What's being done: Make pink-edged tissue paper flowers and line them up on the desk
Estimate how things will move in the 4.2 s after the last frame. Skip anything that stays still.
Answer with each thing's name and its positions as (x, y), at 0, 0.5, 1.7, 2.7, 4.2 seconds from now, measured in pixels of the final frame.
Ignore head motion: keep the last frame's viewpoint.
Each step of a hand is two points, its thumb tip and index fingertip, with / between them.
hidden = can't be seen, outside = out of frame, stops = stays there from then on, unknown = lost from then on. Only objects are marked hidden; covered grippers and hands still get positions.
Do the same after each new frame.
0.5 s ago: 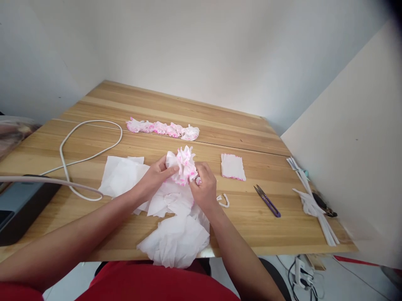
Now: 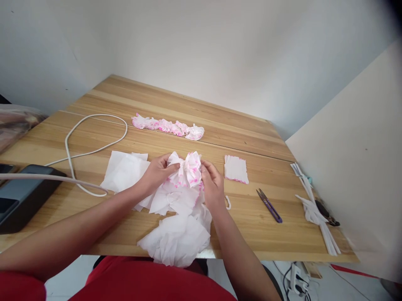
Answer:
left hand: (182, 166)/(180, 165) (185, 165)/(188, 164) (185, 167)/(186, 156) (184, 169)/(181, 171) (186, 171)/(184, 152)
right hand: (200, 167)/(196, 160) (190, 173)/(192, 160) (192, 174)/(188, 165) (194, 170)/(192, 176) (196, 168)/(196, 176)

